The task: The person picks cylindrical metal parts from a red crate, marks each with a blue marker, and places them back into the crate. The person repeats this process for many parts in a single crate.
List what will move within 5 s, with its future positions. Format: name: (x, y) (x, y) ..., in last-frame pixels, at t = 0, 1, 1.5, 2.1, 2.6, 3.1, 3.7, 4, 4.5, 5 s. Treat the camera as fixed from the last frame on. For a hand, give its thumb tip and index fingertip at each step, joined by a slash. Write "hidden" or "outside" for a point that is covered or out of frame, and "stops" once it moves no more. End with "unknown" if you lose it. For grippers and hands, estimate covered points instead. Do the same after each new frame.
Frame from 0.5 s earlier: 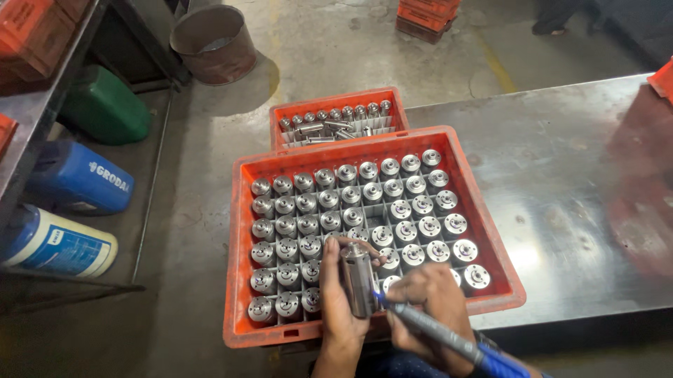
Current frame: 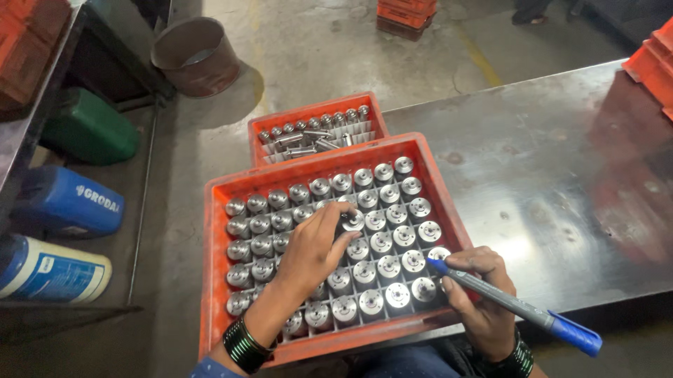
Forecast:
blue marker: (513, 305) (511, 314) (513, 307) (429, 340) (420, 358) (477, 325) (498, 313) (500, 311) (517, 309) (451, 344)
cylindrical metal part: (375, 220) (330, 248) (300, 266) (355, 296) (357, 299) (372, 272) (373, 247) (374, 237) (375, 221) (375, 221)
cylindrical metal part: (396, 214) (396, 214) (396, 214) (396, 214) (396, 214) (396, 214) (396, 214) (375, 218) (326, 225) (364, 297)
left hand: (358, 233)/(347, 207) (388, 228)/(390, 192) (280, 238)/(299, 219) (349, 276)/(348, 262) (338, 270)/(351, 262) (385, 269)/(365, 249) (406, 225)/(398, 193) (407, 222)/(409, 187) (314, 226)/(323, 192) (352, 273)/(361, 262)
right hand: (446, 278)/(457, 262) (447, 294)/(459, 275) (453, 293)/(462, 273) (391, 320)/(393, 305) (392, 332)/(394, 320) (433, 312)/(439, 293) (449, 294)/(463, 274) (448, 287)/(461, 271) (454, 285)/(465, 268) (407, 324)/(410, 305)

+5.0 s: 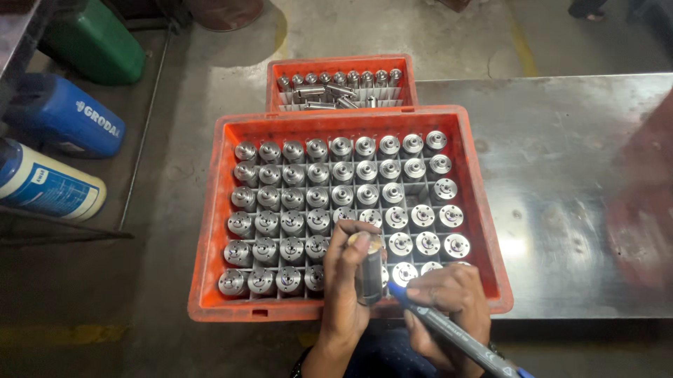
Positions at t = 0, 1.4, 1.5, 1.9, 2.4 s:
blue marker: (454, 334) (547, 315) (549, 319) (534, 320) (519, 307)
cylindrical metal part: (367, 269) (422, 188) stops
cylindrical metal part: (445, 189) (445, 189) (445, 189) (437, 191) (337, 199)
left hand: (362, 242)/(370, 233) (431, 205)/(438, 172) (425, 206)/(440, 182) (430, 196)/(454, 170) (332, 176)/(348, 163)
right hand: (409, 305)/(420, 287) (482, 281)/(500, 266) (478, 284)/(498, 270) (470, 289)/(489, 270) (471, 286)/(488, 271)

